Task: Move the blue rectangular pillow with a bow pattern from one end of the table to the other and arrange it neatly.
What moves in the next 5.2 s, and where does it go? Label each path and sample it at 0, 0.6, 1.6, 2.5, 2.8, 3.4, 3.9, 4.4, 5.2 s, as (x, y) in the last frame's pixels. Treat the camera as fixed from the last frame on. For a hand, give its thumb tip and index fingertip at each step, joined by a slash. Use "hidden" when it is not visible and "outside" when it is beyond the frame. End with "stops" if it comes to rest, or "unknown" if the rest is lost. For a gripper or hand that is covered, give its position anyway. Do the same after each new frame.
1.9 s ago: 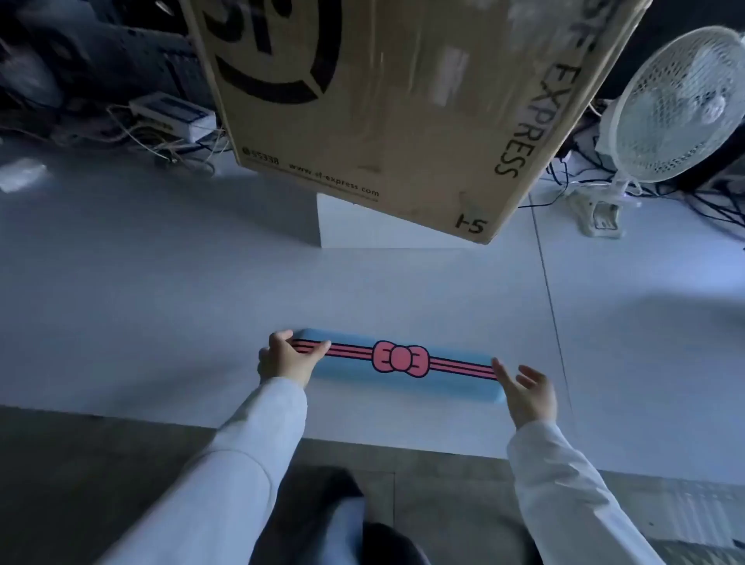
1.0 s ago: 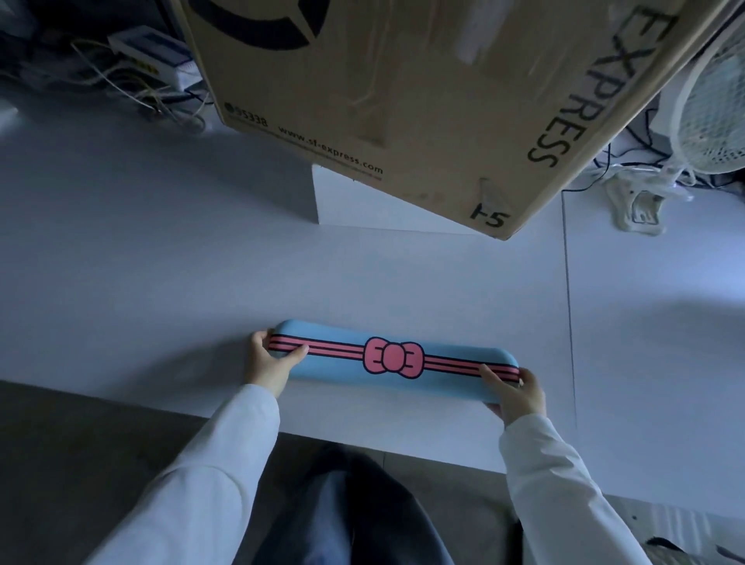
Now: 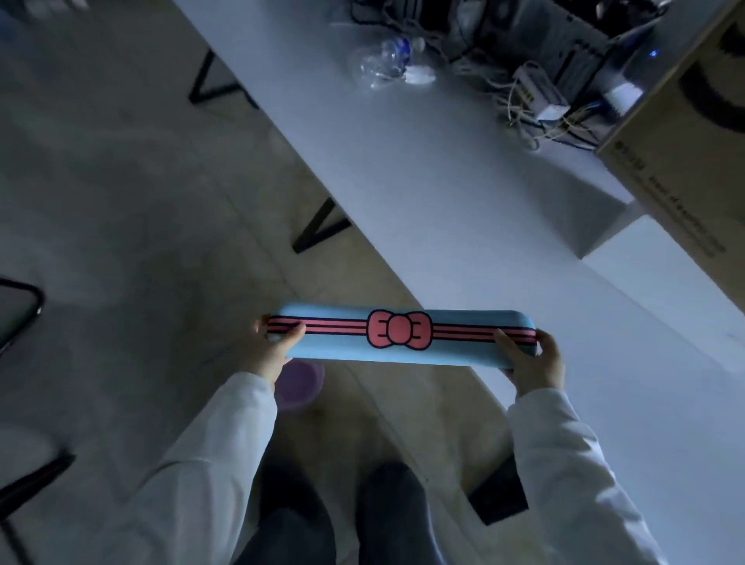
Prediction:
blue pillow with pink bow: (399, 334) (224, 297) (51, 165) (71, 42) (80, 11) outside outside outside outside
left hand: (302, 324)/(282, 313) (112, 302)/(102, 296) outside outside outside/(4, 9) outside outside outside outside
right hand: (493, 331)/(512, 324) (316, 277)/(343, 269) (132, 146)/(176, 149) (131, 28)/(151, 32) outside/(162, 6) outside outside outside outside

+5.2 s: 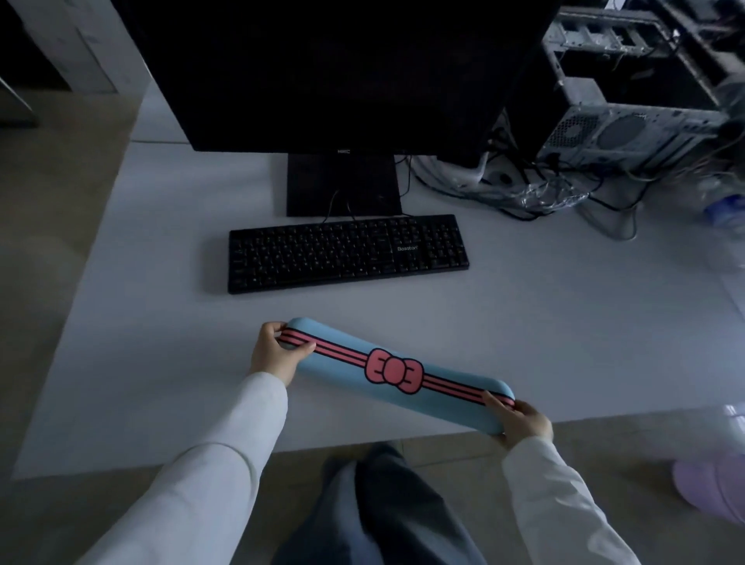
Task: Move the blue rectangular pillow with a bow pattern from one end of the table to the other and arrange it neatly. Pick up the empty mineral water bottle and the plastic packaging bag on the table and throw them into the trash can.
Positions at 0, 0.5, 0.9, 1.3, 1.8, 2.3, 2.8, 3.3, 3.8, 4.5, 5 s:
blue pillow with pink bow: (395, 374) (394, 371) (392, 372) (392, 371) (379, 338) (377, 338) (377, 338) (376, 337) (372, 333) (372, 333) hidden
left hand: (314, 343)/(286, 328) (316, 328)/(291, 315) (322, 333)/(293, 324) (316, 348)/(288, 333) (290, 344)/(264, 343) (287, 340)/(262, 340) (379, 338)/(376, 314) (307, 334)/(291, 315) (314, 333)/(310, 316) (656, 369)/(649, 361) outside/(738, 321)
right hand: (479, 394)/(488, 403) (490, 397)/(501, 407) (481, 390)/(502, 406) (481, 395)/(491, 395) (466, 322)/(475, 311) (468, 318)/(478, 310) (382, 323)/(376, 314) (428, 324)/(433, 293) (549, 346)/(547, 341) outside outside

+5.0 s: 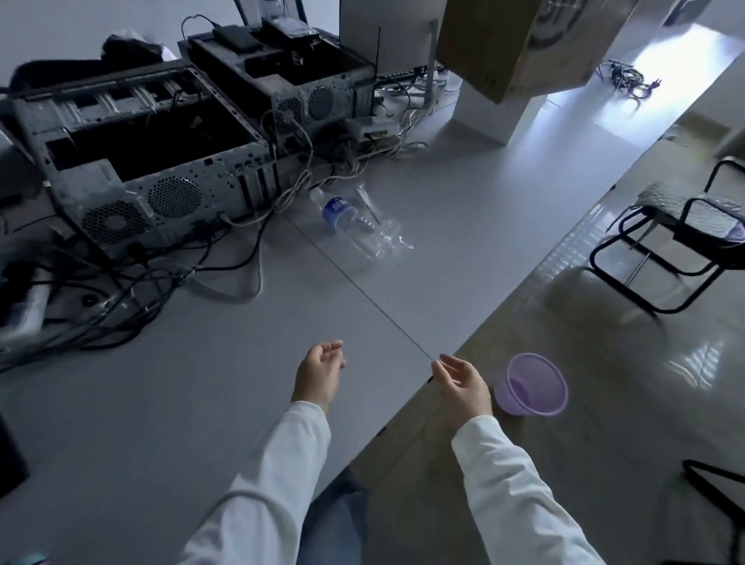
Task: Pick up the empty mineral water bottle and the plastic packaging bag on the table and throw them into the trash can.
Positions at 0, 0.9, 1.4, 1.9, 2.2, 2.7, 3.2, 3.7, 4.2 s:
empty water bottle with blue label: (350, 224) (350, 224) (350, 224) (340, 236) (345, 238) (383, 238) (525, 258) (617, 333) (561, 369)
clear plastic packaging bag: (381, 220) (381, 220) (381, 220) (373, 217) (376, 219) (422, 220) (566, 268) (657, 350) (591, 384)
left hand: (335, 351)/(340, 347) (349, 228)/(329, 242) (359, 216)/(356, 225) (345, 232)/(346, 236) (348, 233)/(342, 234) (383, 229)/(371, 235) (529, 247)/(512, 251) (626, 319)/(603, 324) (571, 354)/(556, 365)
right hand: (433, 365)/(439, 357) (404, 215)/(414, 224) (370, 207)/(382, 209) (365, 234)/(379, 221) (374, 230)/(379, 227) (419, 227)/(420, 230) (565, 262)/(563, 265) (657, 342)/(653, 350) (591, 375)/(588, 386)

